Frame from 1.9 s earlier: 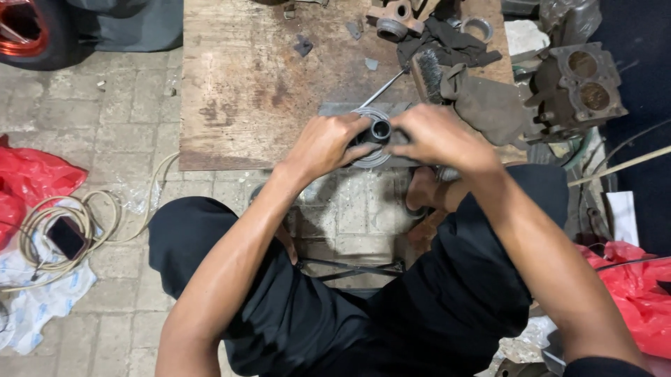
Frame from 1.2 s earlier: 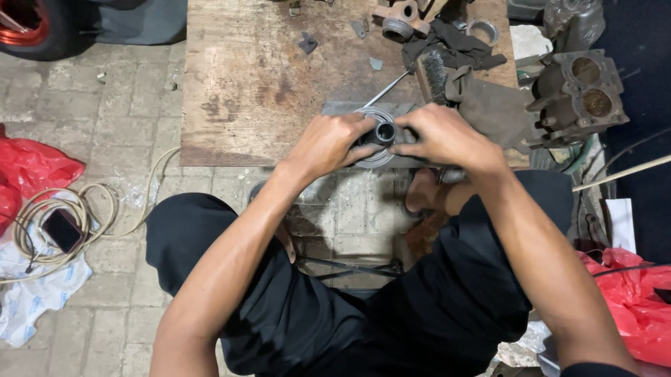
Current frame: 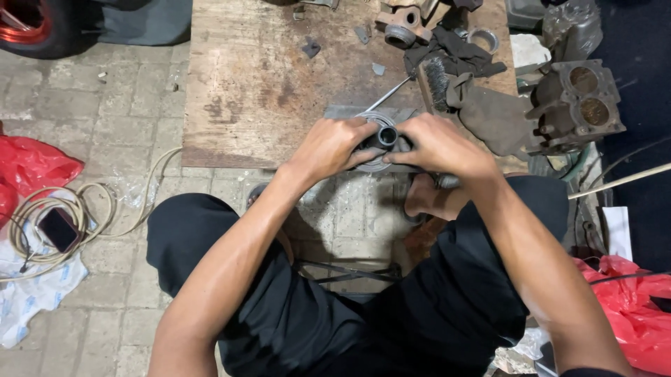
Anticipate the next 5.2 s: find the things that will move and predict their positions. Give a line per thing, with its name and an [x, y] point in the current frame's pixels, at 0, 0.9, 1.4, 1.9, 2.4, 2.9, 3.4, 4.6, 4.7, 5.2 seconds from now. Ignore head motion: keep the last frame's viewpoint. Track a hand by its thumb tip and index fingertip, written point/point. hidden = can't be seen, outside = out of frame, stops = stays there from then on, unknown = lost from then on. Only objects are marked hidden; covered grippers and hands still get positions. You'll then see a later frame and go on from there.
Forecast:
small piece of gray sandpaper: [404, 143] [404, 141] [410, 136] [402, 142] [393, 151] [396, 148] [454, 102] [496, 128] [493, 130] [454, 130]
right hand: [394, 162]/[401, 151] [397, 159]/[407, 148] [406, 155]/[407, 140] [399, 156]/[404, 143] [388, 163]/[393, 149] [393, 163]/[394, 149] [437, 109]/[440, 94] [507, 121]/[502, 128] [496, 122]/[492, 128] [458, 122]/[458, 124]

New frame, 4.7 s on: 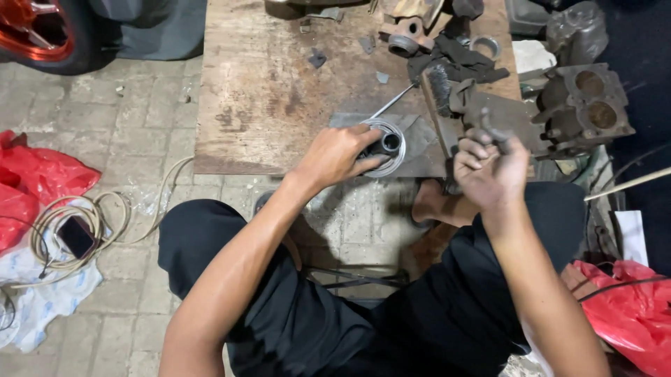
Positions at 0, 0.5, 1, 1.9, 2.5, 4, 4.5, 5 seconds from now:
small piece of gray sandpaper: [495, 137] [456, 138] [468, 138] [409, 153] [401, 153] stops
right hand: [498, 130]/[495, 136] [459, 130]/[460, 132] [468, 130]/[471, 134] [409, 162]/[387, 149] [388, 164]/[389, 154] [387, 169]/[388, 157] [394, 166]/[398, 157] [393, 165]/[391, 154]

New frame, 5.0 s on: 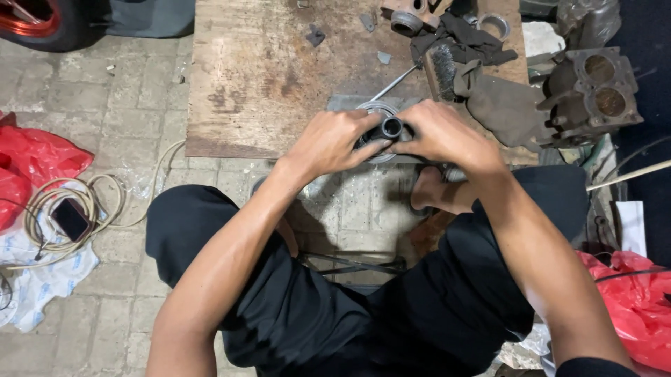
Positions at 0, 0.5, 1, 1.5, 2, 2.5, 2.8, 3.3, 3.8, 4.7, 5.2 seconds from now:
left hand: [379, 144]/[377, 126] [380, 144]/[376, 126] [379, 148]/[376, 127] [382, 148]/[378, 126] [382, 149]/[377, 128] [384, 151]/[378, 127] [381, 150]/[378, 127] [381, 150]/[379, 125] [381, 154]/[382, 125] [384, 148]/[393, 114] [384, 153]/[389, 122]

